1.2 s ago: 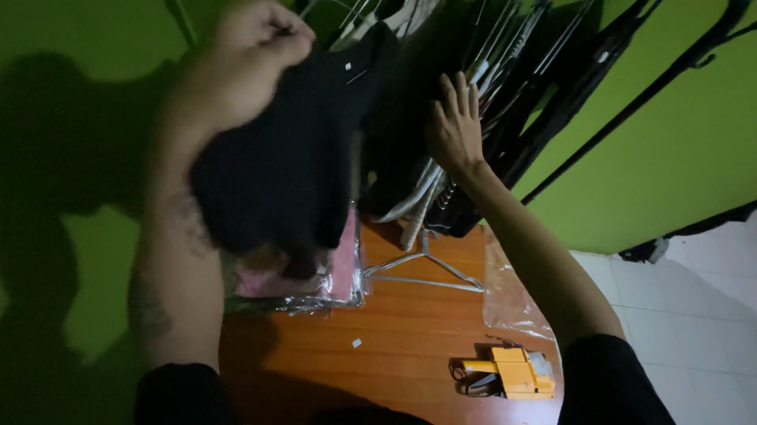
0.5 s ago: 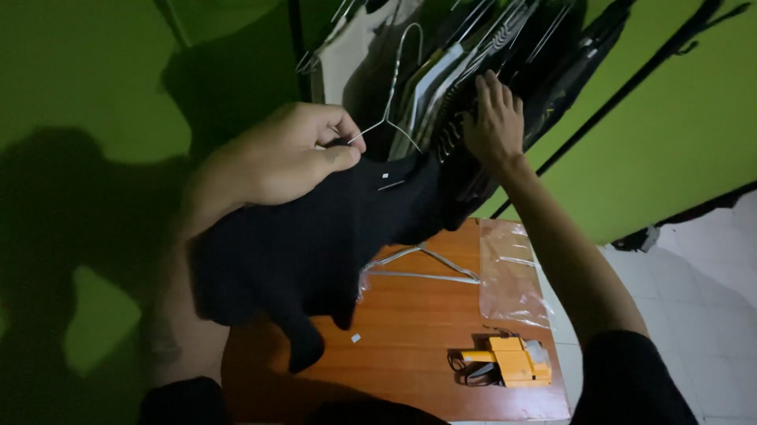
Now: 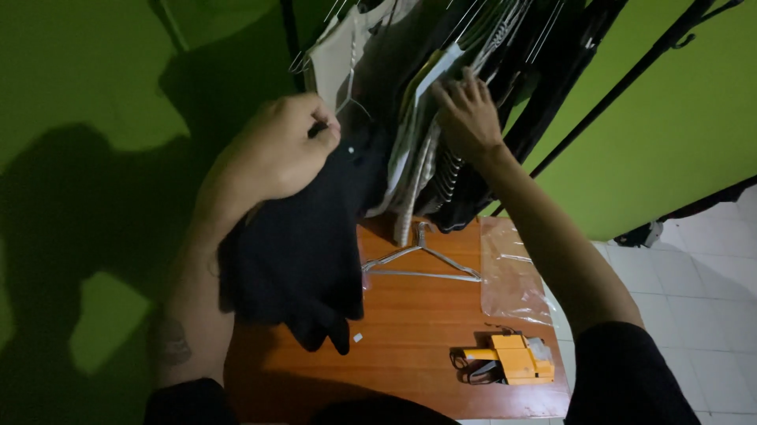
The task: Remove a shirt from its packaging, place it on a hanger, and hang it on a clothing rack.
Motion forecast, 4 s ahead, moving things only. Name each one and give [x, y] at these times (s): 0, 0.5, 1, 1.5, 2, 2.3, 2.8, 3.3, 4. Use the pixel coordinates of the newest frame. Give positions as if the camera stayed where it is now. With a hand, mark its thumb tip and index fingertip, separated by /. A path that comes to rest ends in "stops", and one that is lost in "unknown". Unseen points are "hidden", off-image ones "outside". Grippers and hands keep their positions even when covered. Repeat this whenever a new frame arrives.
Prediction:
black shirt on a wire hanger: [305, 236] [302, 222] [300, 228] [318, 126] [373, 91] [388, 74] [391, 78] [377, 66] [365, 66]
bunch of assorted clothes on hangers: [444, 136] [451, 139] [461, 136] [446, 120] [447, 117] [453, 112] [453, 108] [453, 111] [442, 103]
left hand: [336, 131]/[334, 131] [331, 125]/[328, 119] [317, 125]/[315, 124] [335, 8]/[333, 2] outside outside [397, 43]/outside [366, 26]/outside [350, 59]/[329, 29]
right hand: [444, 119]/[434, 80] [451, 103]/[440, 61] [462, 106]/[468, 63] [408, 86]/[416, 53] [417, 87]/[428, 56] [421, 88]/[434, 60] [422, 91]/[429, 53] [424, 91]/[431, 65] [428, 78]/[456, 25]

